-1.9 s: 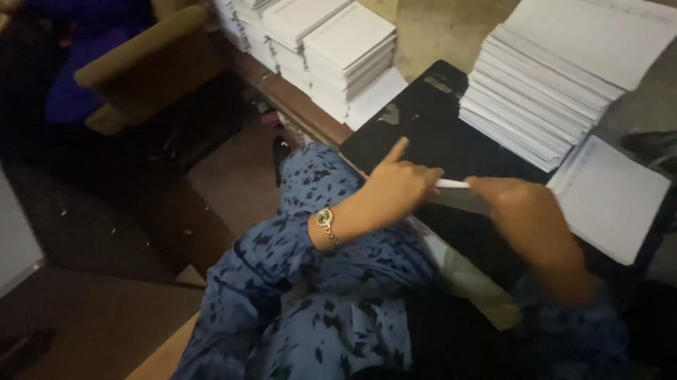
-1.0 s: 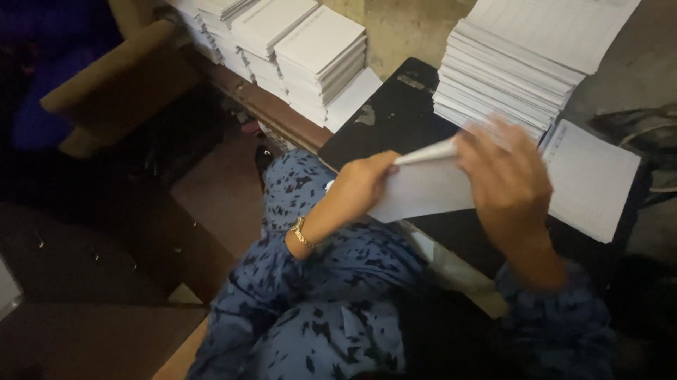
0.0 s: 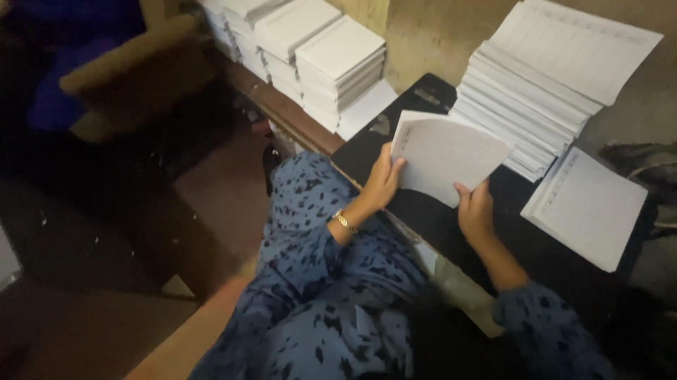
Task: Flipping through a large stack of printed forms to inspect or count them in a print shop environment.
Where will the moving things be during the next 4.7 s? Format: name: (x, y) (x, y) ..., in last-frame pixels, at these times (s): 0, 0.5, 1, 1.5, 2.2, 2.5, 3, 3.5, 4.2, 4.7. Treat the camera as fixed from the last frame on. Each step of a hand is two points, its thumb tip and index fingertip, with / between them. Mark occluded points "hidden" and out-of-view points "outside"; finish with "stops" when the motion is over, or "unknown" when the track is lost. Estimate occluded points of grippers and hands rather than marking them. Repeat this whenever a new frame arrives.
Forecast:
bundle of white printed forms: (444, 156) (448, 157) (400, 134) (410, 120) (543, 50) (522, 60) stops
bundle of white printed forms: (587, 208) (587, 208) (587, 208) (587, 208) (587, 208) (587, 208) (587, 208) (590, 210) (477, 199) (422, 199)
left hand: (401, 155)/(403, 144) (401, 156)/(403, 151) (374, 155)/(370, 149) (398, 173)/(386, 150) (398, 183)/(405, 178) (398, 186)/(405, 185) (401, 184)/(408, 184) (401, 186)/(407, 186) (386, 169)/(392, 153) (403, 249)/(398, 205)
right hand: (459, 184)/(477, 170) (459, 180)/(473, 174) (466, 209)/(453, 162) (471, 161)/(506, 141) (610, 88)/(614, 78) (653, 79)/outside (526, 212)/(566, 211) (540, 219)/(547, 224) (458, 244)/(457, 235) (476, 235)/(479, 225)

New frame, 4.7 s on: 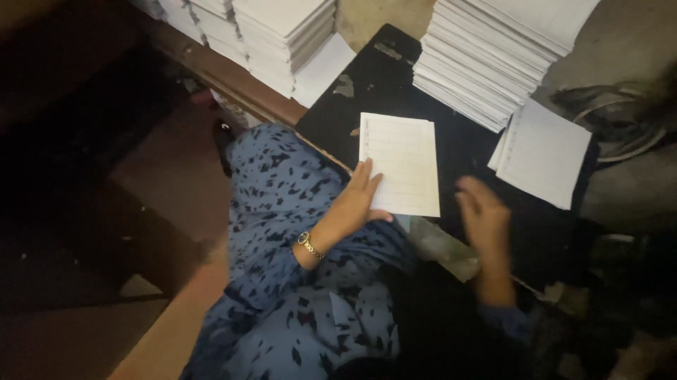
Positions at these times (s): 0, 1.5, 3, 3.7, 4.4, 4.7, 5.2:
bundle of white printed forms: (400, 165) (397, 157) (381, 174) (392, 178) (401, 179) stops
left hand: (389, 220)/(379, 175) (364, 192)/(361, 172) (352, 176)/(346, 173) (366, 189)/(359, 185) (375, 203)/(365, 187) (374, 206)/(371, 191) (372, 205)/(372, 189)
right hand: (459, 196)/(460, 185) (443, 192)/(456, 177) (505, 186)/(528, 167) (369, 222)/(361, 210) (453, 222)/(447, 206) (449, 219)/(451, 198) (446, 211)/(452, 192)

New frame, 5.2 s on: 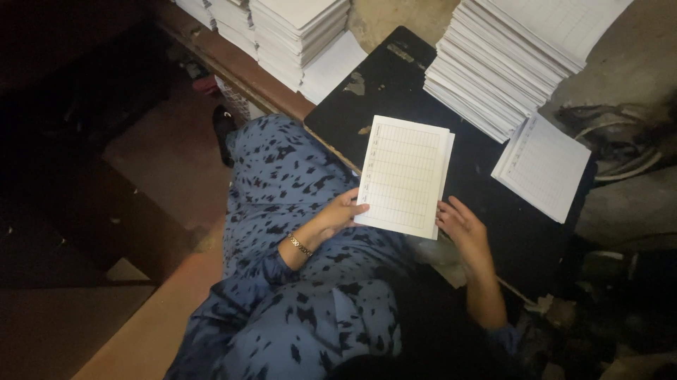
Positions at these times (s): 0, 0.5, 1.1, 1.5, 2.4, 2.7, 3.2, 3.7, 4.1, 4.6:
bundle of white printed forms: (404, 176) (402, 168) (393, 153) (397, 152) (399, 154) (400, 159) (405, 154) (386, 150) (405, 149) (392, 158)
left hand: (372, 206)/(372, 189) (373, 191)/(365, 172) (397, 205)/(400, 185) (397, 202)/(400, 190) (394, 194)/(396, 189) (393, 189)/(390, 187) (360, 179)/(369, 156) (369, 198)/(377, 169) (355, 217)/(360, 168) (397, 211)/(401, 194)
right hand: (446, 217)/(452, 198) (425, 192)/(423, 176) (415, 184)/(414, 165) (429, 166)/(405, 164) (443, 160)/(413, 162) (437, 166)/(414, 163) (425, 176)/(432, 153) (520, 154)/(510, 133) (456, 165)/(454, 140) (422, 178)/(419, 156)

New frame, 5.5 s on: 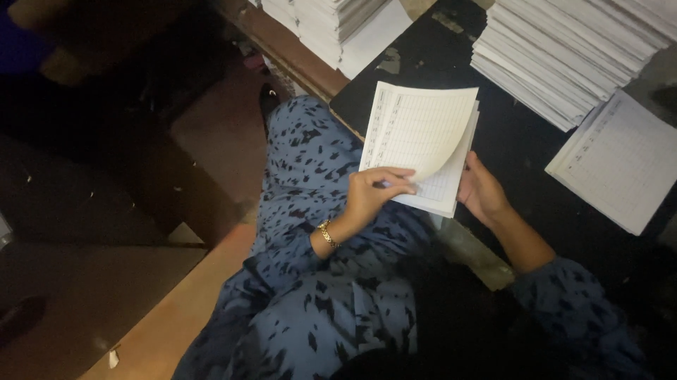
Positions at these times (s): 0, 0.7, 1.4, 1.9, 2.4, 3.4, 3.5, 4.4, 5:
bundle of white printed forms: (421, 146) (410, 150) (429, 141) (419, 146) (417, 146) (420, 146) (421, 146) (407, 148) (418, 148)
left hand: (416, 191)/(409, 184) (366, 169)/(378, 141) (381, 177)/(388, 145) (414, 201)/(420, 182) (411, 190)/(415, 180) (410, 181)/(402, 177) (409, 182)/(400, 179) (399, 206)/(397, 173) (418, 223)/(425, 176)
right hand: (472, 151)/(446, 145) (541, 152)/(535, 121) (488, 160)/(493, 127) (454, 166)/(461, 140) (469, 155)/(457, 141) (478, 149)/(452, 143) (478, 149)/(454, 144) (564, 151)/(564, 108) (458, 167)/(467, 138)

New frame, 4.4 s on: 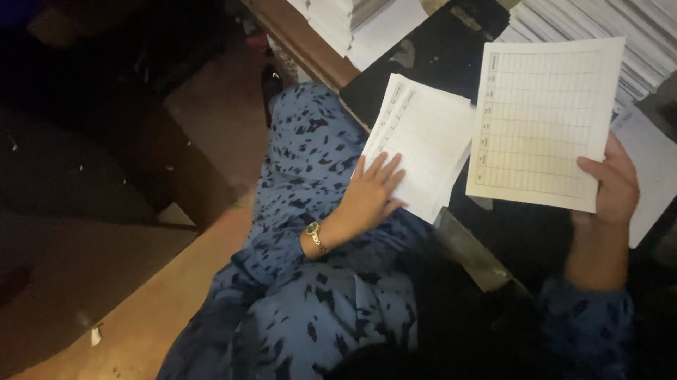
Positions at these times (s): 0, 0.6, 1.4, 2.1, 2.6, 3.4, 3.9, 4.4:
left hand: (404, 204)/(404, 170) (423, 221)/(434, 175) (413, 177)/(413, 171) (407, 191)/(429, 162) (377, 174)/(399, 145) (418, 209)/(424, 175) (417, 203)/(419, 177) (411, 188)/(412, 185)
right hand: (577, 159)/(579, 117) (465, 168)/(476, 140) (460, 170)/(472, 145) (456, 171)/(471, 143) (567, 159)/(567, 118) (460, 168)/(471, 140) (462, 167)/(470, 142) (477, 159)/(467, 141)

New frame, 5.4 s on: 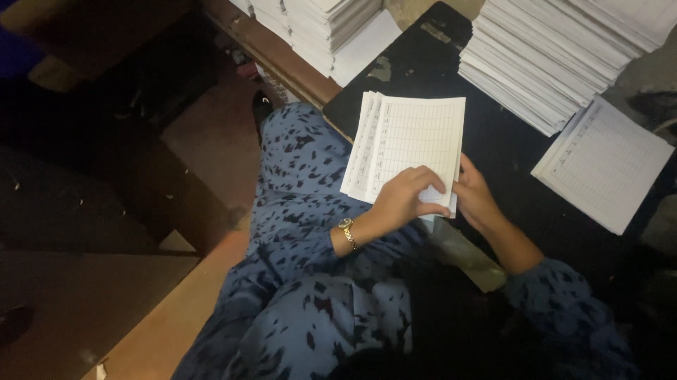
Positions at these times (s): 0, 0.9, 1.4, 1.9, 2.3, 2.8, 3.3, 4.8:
left hand: (449, 213)/(442, 192) (417, 201)/(423, 158) (355, 162)/(352, 139) (399, 185)/(400, 163) (416, 214)/(420, 181) (412, 200)/(417, 186) (390, 188)/(401, 157) (413, 208)/(414, 185)
right hand: (437, 176)/(446, 146) (457, 164)/(451, 144) (480, 169)/(481, 131) (493, 164)/(498, 123) (443, 177)/(450, 143) (456, 161)/(449, 144) (459, 170)/(465, 143) (450, 167)/(447, 147)

